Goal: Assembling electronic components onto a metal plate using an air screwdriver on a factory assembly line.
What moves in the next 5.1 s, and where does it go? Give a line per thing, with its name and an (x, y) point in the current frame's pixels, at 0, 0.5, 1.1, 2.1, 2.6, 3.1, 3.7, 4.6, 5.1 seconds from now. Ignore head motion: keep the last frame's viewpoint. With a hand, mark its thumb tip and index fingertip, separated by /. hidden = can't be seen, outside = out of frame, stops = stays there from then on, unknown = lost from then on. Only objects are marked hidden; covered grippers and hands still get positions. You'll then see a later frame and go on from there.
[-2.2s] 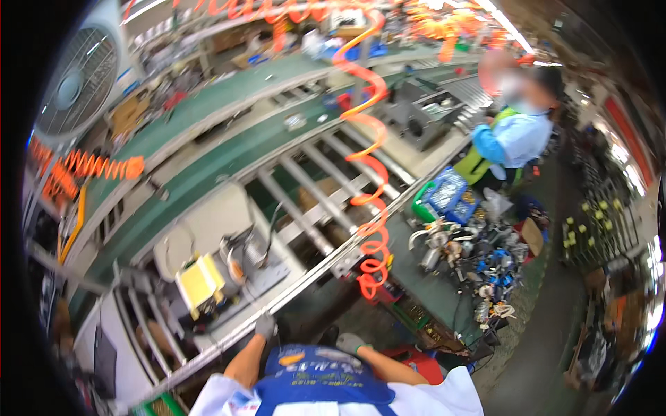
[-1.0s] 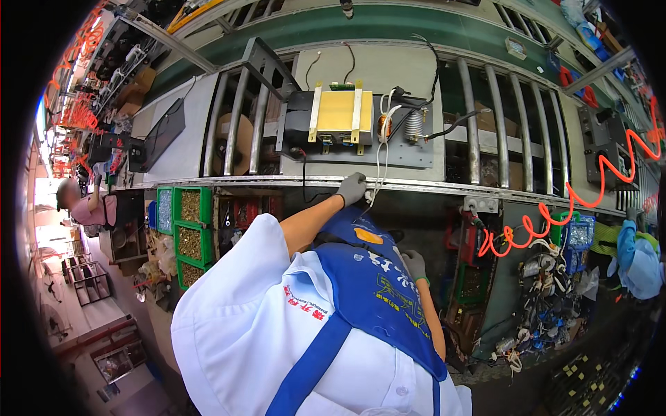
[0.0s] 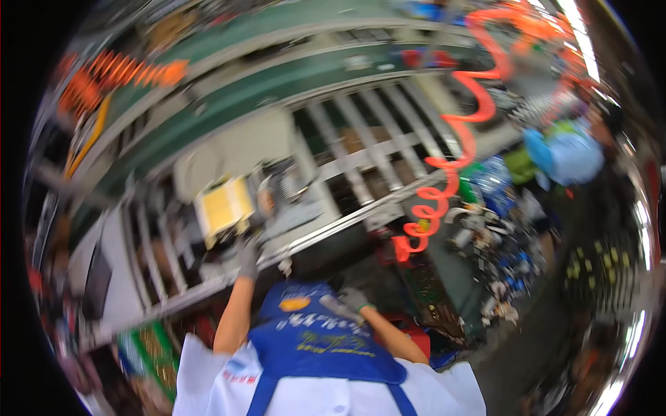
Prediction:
white wire pair with connector: (279, 239) (279, 239) (279, 239) (279, 239) (279, 231) (265, 242) (252, 242) (260, 239) (272, 237)
thin black lead with plug: (224, 282) (224, 282) (224, 282) (224, 282) (224, 282) (224, 282) (216, 260) stops
left hand: (257, 238)/(245, 228) (252, 234)/(244, 225) (250, 231)/(247, 226) (261, 246)/(257, 242) (297, 249)/(289, 249) (271, 265)/(278, 269) (225, 252)/(241, 245) (232, 255)/(247, 248) (257, 261)/(257, 255)
right hand: (339, 298)/(341, 294) (336, 294)/(335, 293) (335, 293)/(335, 290) (342, 296)/(342, 293) (351, 306)/(352, 302) (342, 306)/(343, 303) (318, 306)/(319, 303) stops

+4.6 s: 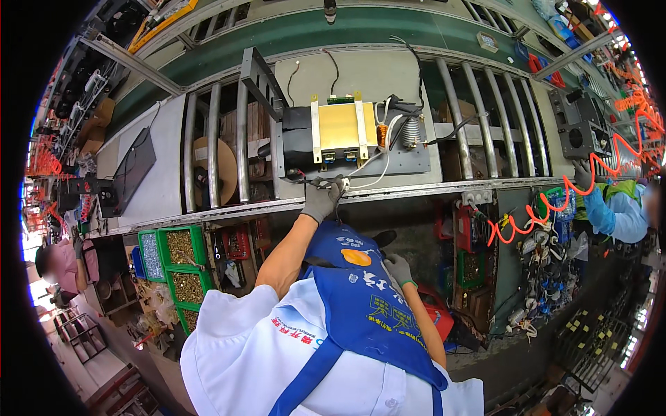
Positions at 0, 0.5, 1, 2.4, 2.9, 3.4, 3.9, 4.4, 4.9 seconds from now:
white wire pair with connector: (379, 173) (379, 174) (381, 173) (398, 121) (384, 114) (380, 110) (386, 113) stops
black wire with red tip: (364, 164) (363, 167) (362, 169) (363, 165) (343, 135) (334, 145) (342, 142) (328, 139) (341, 142)
thin black lead with plug: (306, 181) (308, 180) (311, 179) (303, 206) stops
left hand: (320, 177)/(341, 175) (340, 192)/(340, 186) (335, 179)/(344, 180) (373, 92)/(372, 93) (358, 60)/(364, 73) (351, 90)/(352, 94) (343, 101)/(343, 106) (342, 98)/(341, 99) (353, 93)/(349, 95)
right hand: (386, 260)/(387, 257) (385, 260)/(387, 258) (387, 259)/(388, 257) (402, 254)/(402, 251) (419, 274)/(419, 272) (405, 265)/(405, 263) (403, 261)/(405, 258) (397, 256)/(399, 257) (403, 262)/(404, 260)

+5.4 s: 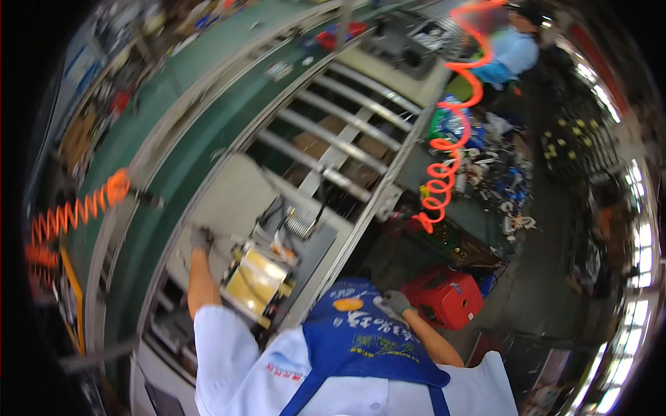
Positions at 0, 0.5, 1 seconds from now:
left hand: (201, 225)/(208, 225) (235, 244)/(226, 249) (218, 206)/(208, 210)

